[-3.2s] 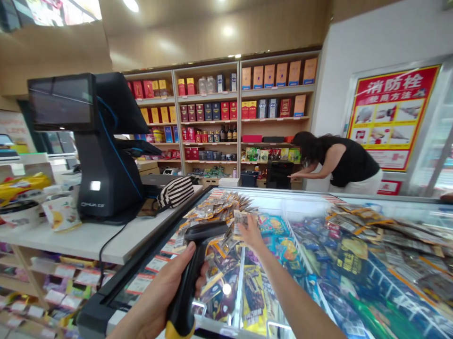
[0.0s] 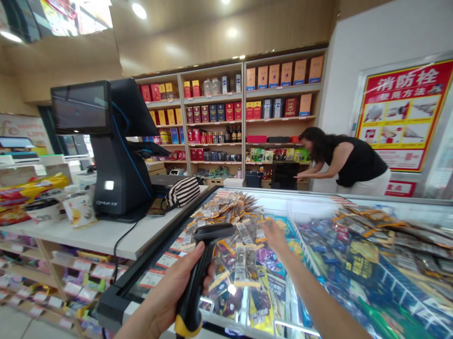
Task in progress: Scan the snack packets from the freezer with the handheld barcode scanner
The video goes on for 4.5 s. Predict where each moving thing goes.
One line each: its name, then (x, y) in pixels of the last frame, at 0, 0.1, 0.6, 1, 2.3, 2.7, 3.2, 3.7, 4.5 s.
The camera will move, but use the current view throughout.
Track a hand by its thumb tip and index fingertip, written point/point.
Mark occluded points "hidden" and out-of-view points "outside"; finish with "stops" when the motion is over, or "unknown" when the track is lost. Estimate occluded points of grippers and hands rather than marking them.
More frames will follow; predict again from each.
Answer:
black and yellow barcode scanner: (203, 259) (203, 260) (202, 258) (215, 250) (231, 256) (232, 255) (253, 256) (219, 245) (255, 238)
clear snack packet with orange edge: hidden (244, 241) (244, 242) (252, 224) hidden hidden hidden hidden hidden
clear snack packet with orange edge: hidden hidden hidden hidden (306, 238) (289, 231) (290, 228) hidden hidden
left hand: (207, 244)/(214, 260) (205, 247)/(213, 262) (203, 247)/(215, 257) (216, 242)/(224, 255) (233, 245)/(240, 256) (230, 247)/(241, 260) (255, 243)/(261, 263) (222, 237)/(231, 248) (257, 236)/(262, 253)

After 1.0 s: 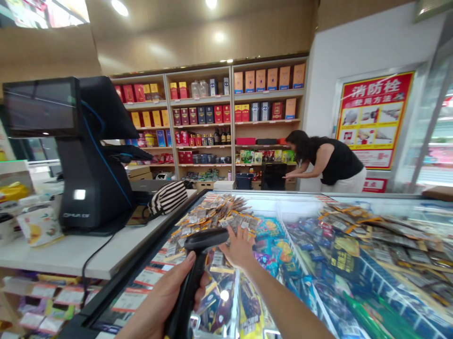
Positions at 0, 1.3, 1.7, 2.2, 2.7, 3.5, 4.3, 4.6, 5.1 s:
black and yellow barcode scanner: (196, 264) (214, 269) (214, 268) (237, 267) (200, 258) (240, 246) (237, 266) (223, 271) (221, 270)
clear snack packet with orange edge: hidden (293, 239) (276, 234) (276, 231) hidden hidden hidden hidden hidden
clear snack packet with orange edge: hidden hidden hidden hidden hidden hidden (307, 259) (283, 233) (282, 228)
left hand: (197, 255)/(206, 269) (215, 257)/(224, 268) (212, 260)/(224, 273) (238, 253)/(245, 274) (203, 249)/(213, 260) (242, 244)/(248, 261) (240, 252)/(246, 272) (224, 256)/(232, 274) (220, 255)/(231, 277)
right hand: (219, 244)/(228, 226) (295, 246)/(299, 242) (279, 230)/(279, 227) (282, 231)/(280, 227) unknown

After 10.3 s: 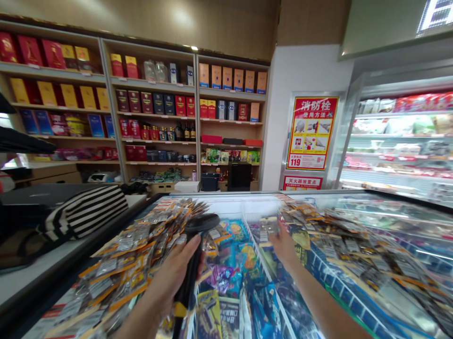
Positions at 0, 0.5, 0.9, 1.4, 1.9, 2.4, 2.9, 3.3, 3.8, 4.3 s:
black and yellow barcode scanner: (194, 249) (193, 245) (215, 254) (224, 266) (225, 265) (229, 268) (230, 270) stops
clear snack packet with orange edge: (269, 229) (216, 225) hidden hidden hidden hidden hidden hidden hidden hidden
clear snack packet with orange edge: hidden hidden (307, 236) (288, 239) (273, 228) (273, 229) (270, 230) (270, 232) (275, 230) (280, 229)
left hand: (205, 238)/(207, 250) (200, 237)/(203, 251) (219, 247)/(223, 258) (227, 254)/(232, 271) (222, 254)/(230, 274) (227, 260)/(239, 274) (231, 262)/(242, 282) (230, 265)/(241, 276) (229, 263)/(233, 278) (231, 264)/(233, 282)
right hand: (271, 234)/(271, 221) (205, 229)/(215, 222) (299, 234)/(306, 226) (290, 247)/(288, 240) (276, 230)/(274, 222) (274, 232)/(272, 224) (268, 235)/(265, 229) (269, 235)/(266, 230) (275, 234)/(273, 228) (280, 233)/(277, 225)

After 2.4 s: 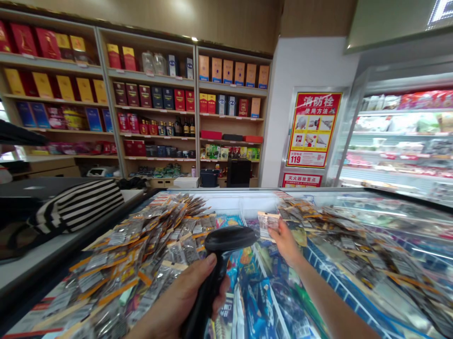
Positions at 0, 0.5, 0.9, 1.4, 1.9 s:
left hand: (217, 257)/(229, 271) (220, 260)/(232, 279) (219, 262)/(231, 274) (219, 261)/(223, 275) (221, 261)/(223, 279)

